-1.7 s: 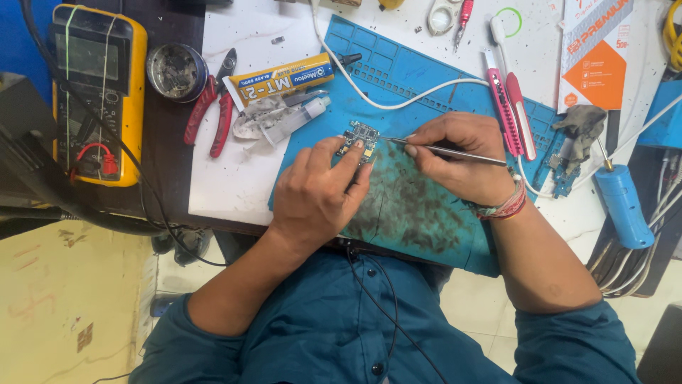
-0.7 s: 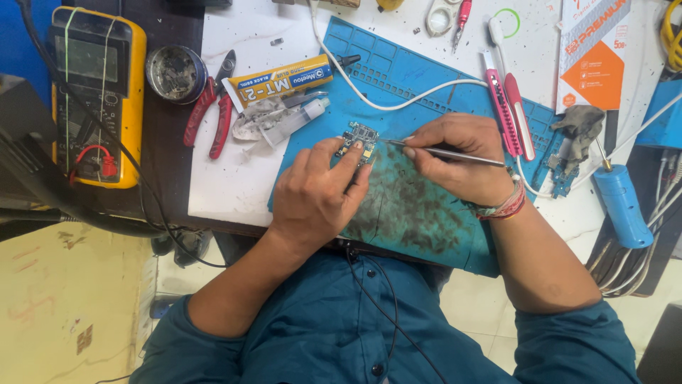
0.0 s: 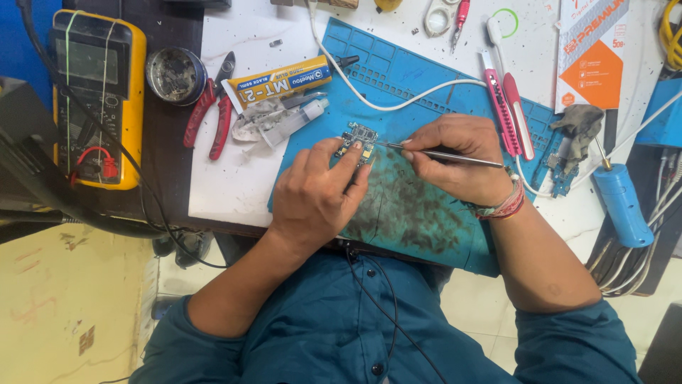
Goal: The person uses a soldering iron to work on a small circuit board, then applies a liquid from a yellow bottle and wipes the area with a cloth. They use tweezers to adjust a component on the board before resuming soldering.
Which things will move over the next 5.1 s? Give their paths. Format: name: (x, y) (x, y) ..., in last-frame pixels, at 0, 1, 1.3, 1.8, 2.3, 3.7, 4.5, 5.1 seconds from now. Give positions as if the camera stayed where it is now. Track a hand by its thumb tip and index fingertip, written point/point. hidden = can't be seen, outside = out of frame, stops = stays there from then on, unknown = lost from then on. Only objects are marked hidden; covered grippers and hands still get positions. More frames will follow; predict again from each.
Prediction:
metal tweezers: (441, 155) (442, 153) (443, 151) (444, 151) (444, 153) (475, 71) stops
small circuit board: (358, 146) (358, 146) (358, 145) (357, 145) (358, 145) (360, 149) (358, 149) (354, 178)
left hand: (366, 170)/(357, 146) (366, 170)/(357, 146) (366, 170)/(357, 146) (365, 170)/(356, 146) (366, 170)/(357, 146) (364, 174)/(352, 140) (362, 177)/(352, 143) (364, 185)/(353, 164)
right hand: (411, 155)/(411, 147) (411, 154)/(412, 144) (412, 152)/(412, 142) (412, 152)/(414, 142) (413, 151)/(415, 144) (535, 304)/(554, 263) (405, 304)/(423, 228) (135, 56)/outside

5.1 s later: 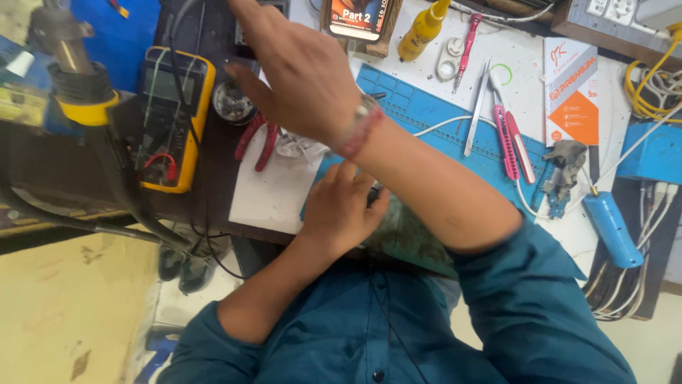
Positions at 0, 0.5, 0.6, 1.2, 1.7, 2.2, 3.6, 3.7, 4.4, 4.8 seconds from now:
black soldering iron: hidden (210, 8) (238, 25) (491, 134) (484, 155) (479, 148) (486, 147) (483, 158) (460, 186) (458, 188)
small circuit board: (374, 192) (378, 188) (381, 187) (376, 165) stops
left hand: (384, 196)/(376, 177) (388, 198)/(380, 174) (388, 194)/(380, 170) (414, 318)/(430, 287) (379, 188)/(370, 169) (383, 194)/(377, 163) (379, 190)/(377, 162) stops
right hand: (234, 71)/outside (236, 1)/outside (237, 6)/outside (474, 119)/(470, 113) (453, 143)/(454, 136) (456, 131)/(454, 127) (470, 131)/(460, 123) (460, 146)/(456, 136) (428, 177)/(435, 172) (426, 179)/(435, 177)

